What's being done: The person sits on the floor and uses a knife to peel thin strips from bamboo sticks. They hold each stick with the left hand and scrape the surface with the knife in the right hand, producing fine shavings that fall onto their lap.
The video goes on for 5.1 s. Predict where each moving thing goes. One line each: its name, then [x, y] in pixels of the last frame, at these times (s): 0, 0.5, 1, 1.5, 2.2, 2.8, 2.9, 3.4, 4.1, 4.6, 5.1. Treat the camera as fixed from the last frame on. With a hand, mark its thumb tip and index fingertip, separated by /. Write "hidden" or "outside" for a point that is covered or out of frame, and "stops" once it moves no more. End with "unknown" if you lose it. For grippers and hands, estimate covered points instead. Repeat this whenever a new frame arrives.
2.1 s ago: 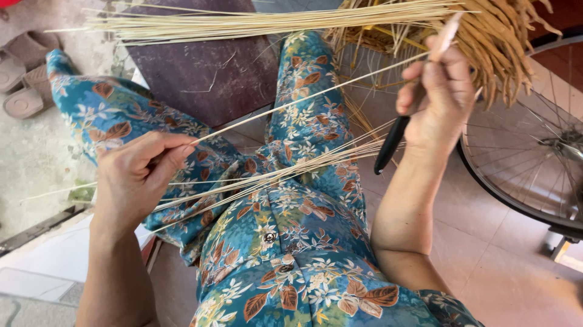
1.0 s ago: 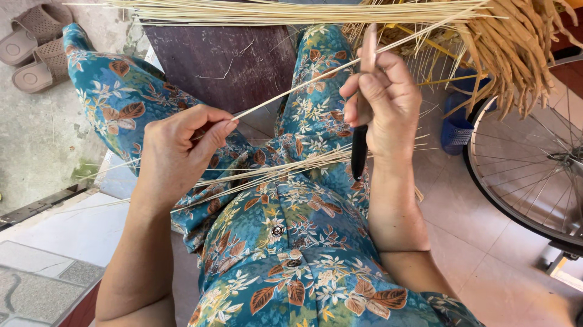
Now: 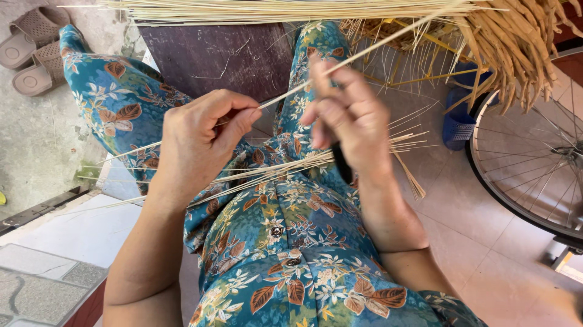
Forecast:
black-handled knife: [330, 120] [353, 108] [331, 116] [345, 112] [320, 123] [333, 116] [311, 127] [301, 132] [325, 118] stops
thin pale bamboo stick: [299, 88] [304, 89] [300, 88] [297, 91] [299, 90] [294, 91] [285, 96] [299, 90] [293, 90] [289, 93] [274, 89]
left hand: [255, 111]/[251, 107] [253, 116]/[248, 110] [261, 112]/[259, 101] [258, 115]/[255, 108] [262, 111]/[260, 103] [262, 111]/[261, 102] [265, 114]/[266, 100] [261, 112]/[259, 103] [251, 114]/[249, 113] [268, 117]/[269, 102] [257, 106]/[258, 95]
right hand: [322, 101]/[323, 69] [349, 81]/[351, 58] [322, 96]/[323, 71] [339, 86]/[342, 62] [313, 103]/[312, 75] [322, 95]/[323, 69] [307, 106]/[305, 79] [289, 116]/[284, 89] [318, 94]/[317, 68] [314, 96]/[315, 68] [315, 102]/[333, 66]

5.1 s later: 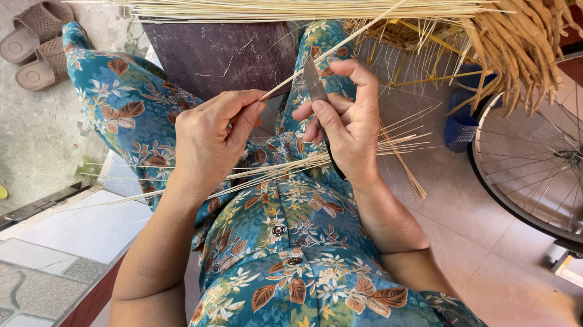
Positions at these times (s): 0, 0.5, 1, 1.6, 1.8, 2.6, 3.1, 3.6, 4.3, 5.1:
black-handled knife: [326, 118] [382, 95] [310, 133] [357, 103] [353, 106] [357, 107] [326, 123] [358, 107] [376, 103] [495, 111]
thin pale bamboo stick: [278, 87] [285, 88] [277, 101] [288, 96] [286, 97] [278, 101] [281, 99] [281, 98] [260, 110] [274, 149]
left hand: [261, 104]/[262, 93] [258, 110]/[259, 102] [264, 113]/[272, 112] [220, 134]/[227, 133] [216, 139]/[221, 126] [219, 139]/[223, 136] [251, 120]/[258, 117] [215, 134]/[218, 123] [228, 130]/[235, 123] [301, 150]/[299, 136]
right hand: [319, 101]/[338, 65] [387, 68]/[401, 44] [301, 116]/[297, 82] [355, 75]/[358, 54] [348, 79]/[351, 56] [352, 80]/[354, 59] [317, 99]/[316, 77] [357, 80]/[361, 57] [380, 72]/[387, 50] [531, 77]/[550, 60]

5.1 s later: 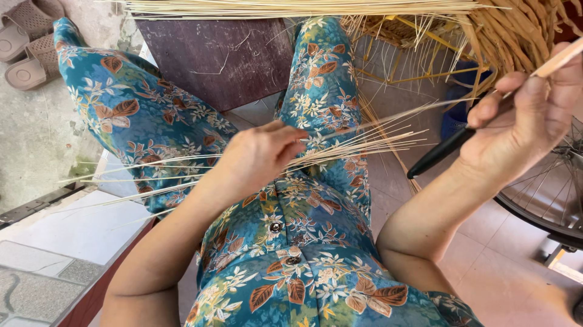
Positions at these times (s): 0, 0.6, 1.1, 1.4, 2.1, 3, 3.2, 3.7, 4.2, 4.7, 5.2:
black-handled knife: [496, 111] [326, 118] [319, 122] [320, 122] [324, 121] [325, 120] [325, 122] [324, 120] [343, 102] [351, 77] [419, 71]
thin pale bamboo stick: hidden hidden hidden hidden hidden [288, 4] [286, 7] outside [306, 9] [351, 22] [345, 26]
left hand: [300, 149]/[298, 134] [262, 56]/[262, 48] [269, 5]/[267, 1] [269, 5]/[268, 7] outside [226, 13]/[227, 12] [229, 9]/[228, 13] [234, 8]/[232, 5] [258, 24]/[257, 17] [259, 42]/[258, 35] [251, 40]/[248, 34]
right hand: [534, 77]/[554, 60] [320, 81]/[315, 62] [312, 87]/[307, 74] [312, 88]/[307, 75] [313, 87]/[306, 76] [317, 85]/[310, 81] [316, 86]/[309, 82] [314, 87]/[303, 79] [338, 76]/[342, 34] [348, 44]/[349, 16] [432, 34]/[443, 8]

